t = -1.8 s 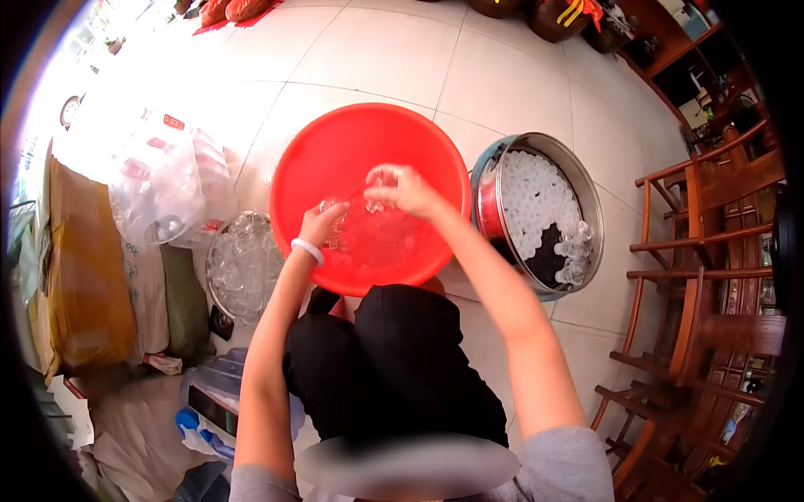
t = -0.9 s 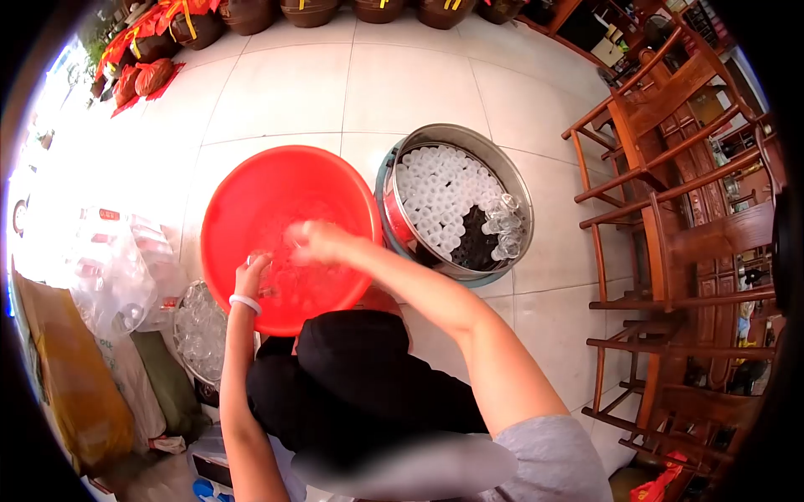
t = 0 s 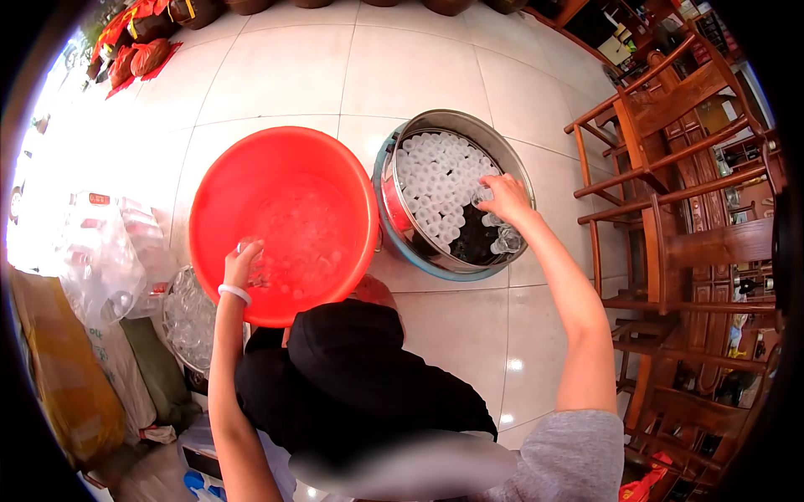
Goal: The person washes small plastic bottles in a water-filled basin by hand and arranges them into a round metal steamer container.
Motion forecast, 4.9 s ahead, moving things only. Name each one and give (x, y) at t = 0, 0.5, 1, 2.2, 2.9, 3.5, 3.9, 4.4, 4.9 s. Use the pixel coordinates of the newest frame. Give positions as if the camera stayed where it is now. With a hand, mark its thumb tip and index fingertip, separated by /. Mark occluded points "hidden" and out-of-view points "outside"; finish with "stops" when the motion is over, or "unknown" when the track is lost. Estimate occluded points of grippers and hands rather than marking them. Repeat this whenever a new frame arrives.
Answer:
small clear glass bottle: (253, 252) (267, 258) (265, 240) (272, 218) (316, 241) (269, 222) (249, 218) (253, 217) (292, 229)
small clear glass bottle: (259, 276) (267, 283) (261, 277) (259, 247) (260, 244) (263, 241) (258, 241) (265, 238) (260, 252)
left hand: (259, 243)/(257, 244) (271, 242)/(279, 255) (248, 234)/(276, 259) (270, 254)/(264, 246) (273, 253)/(264, 243) (272, 255)/(265, 242) (274, 254)/(266, 243) (278, 252)/(267, 240) (267, 253)/(264, 241)
right hand: (481, 208)/(483, 185) (346, 241)/(338, 208) (267, 254)/(257, 234) (283, 223)/(274, 214) (323, 243)/(318, 233) (281, 232)/(275, 219) (261, 211)/(252, 199) (258, 202)/(250, 195) (298, 243)/(293, 227)

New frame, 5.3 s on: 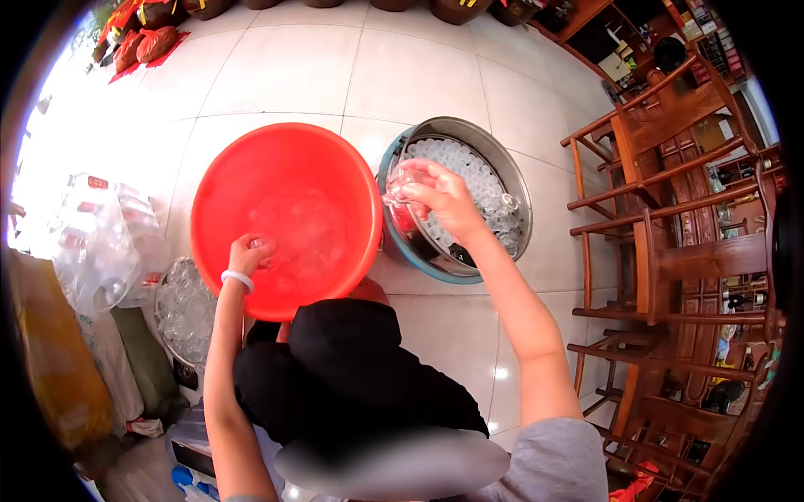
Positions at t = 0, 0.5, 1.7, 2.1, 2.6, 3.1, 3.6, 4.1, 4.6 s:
small clear glass bottle: (404, 186) (488, 212) (472, 219) (472, 224) stops
small clear glass bottle: (263, 251) (261, 249) (267, 249) (275, 253) (279, 253) (267, 239) (280, 217) (272, 206) (315, 236)
left hand: (268, 248)/(265, 241) (268, 249)/(265, 239) (275, 255)/(269, 239) (281, 257)/(274, 240) (282, 258)/(277, 241) (261, 243)/(271, 235) (234, 228)/(241, 227) stops
right hand: (410, 188)/(400, 173) (484, 219)/(490, 196) (473, 233)/(471, 208) (477, 236)/(477, 211) (481, 238)/(482, 214) (261, 260)/(258, 240) (284, 235)/(281, 220) (263, 222)/(264, 212) (295, 234)/(294, 221)

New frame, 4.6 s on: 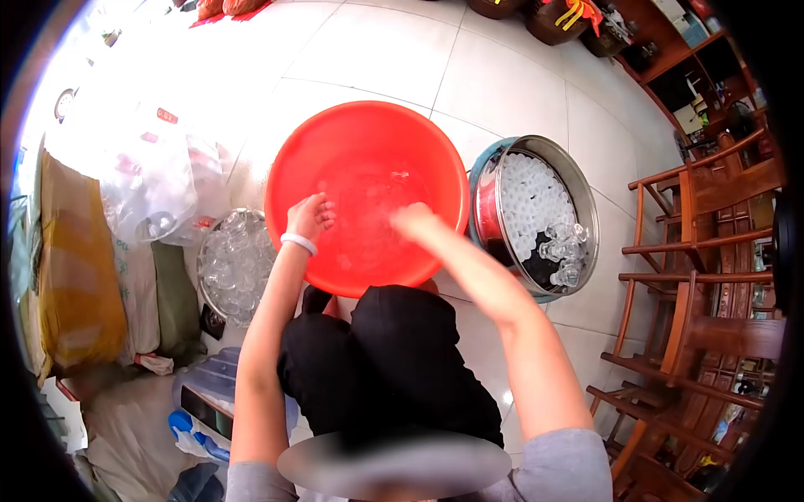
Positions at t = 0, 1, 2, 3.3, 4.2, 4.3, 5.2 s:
small clear glass bottle: (398, 221) (402, 247) (386, 205) (552, 268) (552, 272) stops
right hand: (378, 215)/(380, 201) (392, 256)/(391, 232) (376, 205)/(377, 196) (543, 279)/(560, 261) (557, 244)/(566, 238) (552, 252)/(558, 248) (554, 274)/(554, 268)

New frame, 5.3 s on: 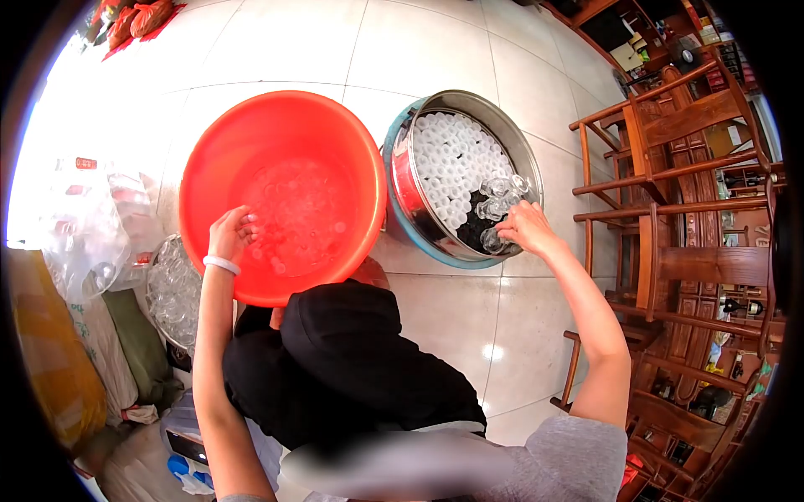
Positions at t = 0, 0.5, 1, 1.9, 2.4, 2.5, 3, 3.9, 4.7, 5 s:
tiny frosted plastic cup: hidden hidden hidden hidden hidden hidden hidden hidden (255, 189) (275, 207)
left hand: (241, 207)/(248, 209) (241, 208)/(247, 210) (240, 209)/(247, 209) (241, 208)/(248, 209) (231, 207)/(237, 207) (227, 207)/(231, 206) (220, 207)/(226, 204) (225, 206)/(234, 206) (251, 214)/(242, 213) (266, 232)/(261, 223)
right hand: (501, 238)/(501, 231) (501, 232)/(507, 229) (488, 244)/(507, 230) (493, 223)/(502, 221) (306, 202)/(308, 186) (289, 199)/(291, 184) (284, 228)/(287, 223) (338, 236)/(343, 233) (255, 186)/(246, 193) (269, 200)/(269, 197)

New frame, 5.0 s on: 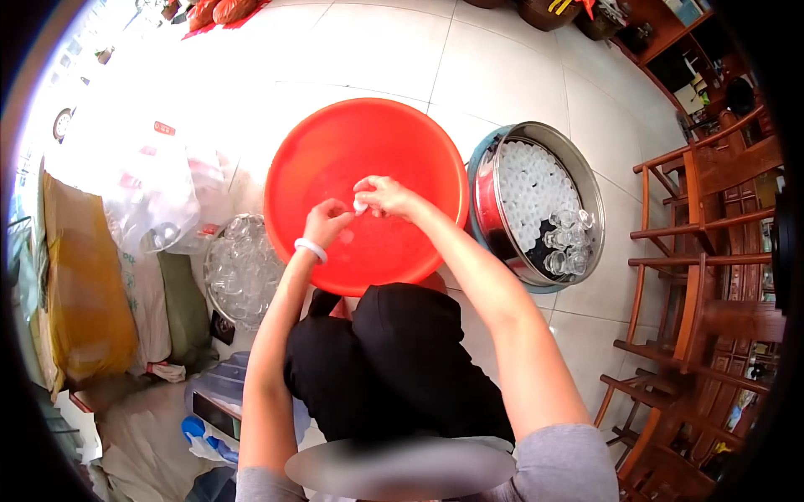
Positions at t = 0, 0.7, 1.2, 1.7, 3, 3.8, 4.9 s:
tiny frosted plastic cup: (361, 205) (358, 205) (488, 154) (539, 253) (531, 255) stops
left hand: (347, 226)/(343, 217) (346, 212)/(343, 212) (349, 218)/(345, 216) (348, 219)/(345, 217) (348, 220)/(344, 218) (345, 220)/(338, 218) (320, 196)/(321, 194)
right hand: (358, 196)/(356, 195) (352, 222)/(350, 219) (501, 162)/(489, 152) (541, 263)/(551, 250) (552, 238)/(552, 228) (551, 248)/(554, 236) (362, 206)/(363, 189)

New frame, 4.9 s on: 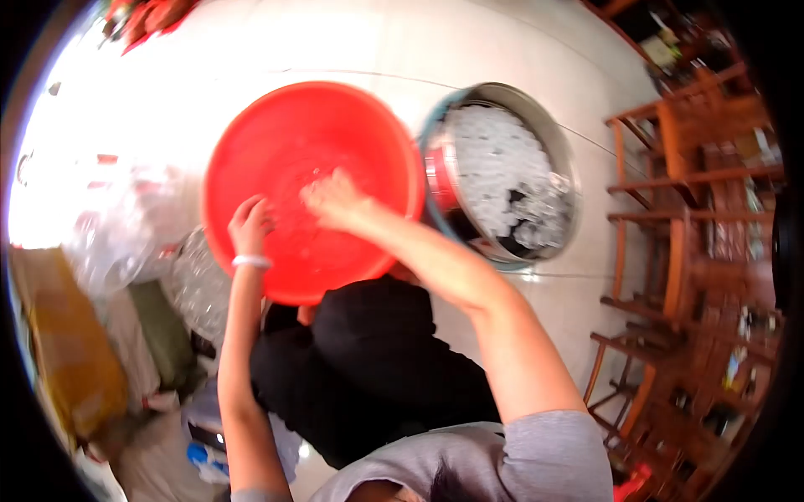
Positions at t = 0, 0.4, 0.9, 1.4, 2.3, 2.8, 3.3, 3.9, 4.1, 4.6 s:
small clear glass bottle: (317, 192) (518, 204) (536, 214) (519, 237) stops
left hand: (262, 201)/(263, 198) (294, 215)/(294, 216) (295, 223)/(294, 224) (296, 224)/(294, 223) (300, 223)/(297, 224) (303, 233)/(299, 227) (301, 241)/(300, 233) (321, 242)/(317, 240) (332, 240)/(329, 243) (282, 180)/(306, 180)
right hand: (304, 207)/(304, 186) (510, 218)/(514, 185) (533, 230)/(541, 196) (520, 252)/(519, 222) (521, 247)/(525, 212) (535, 207)/(541, 189) (393, 212)/(396, 203) (362, 230)/(368, 228) (357, 234)/(364, 225) (304, 196)/(302, 167)

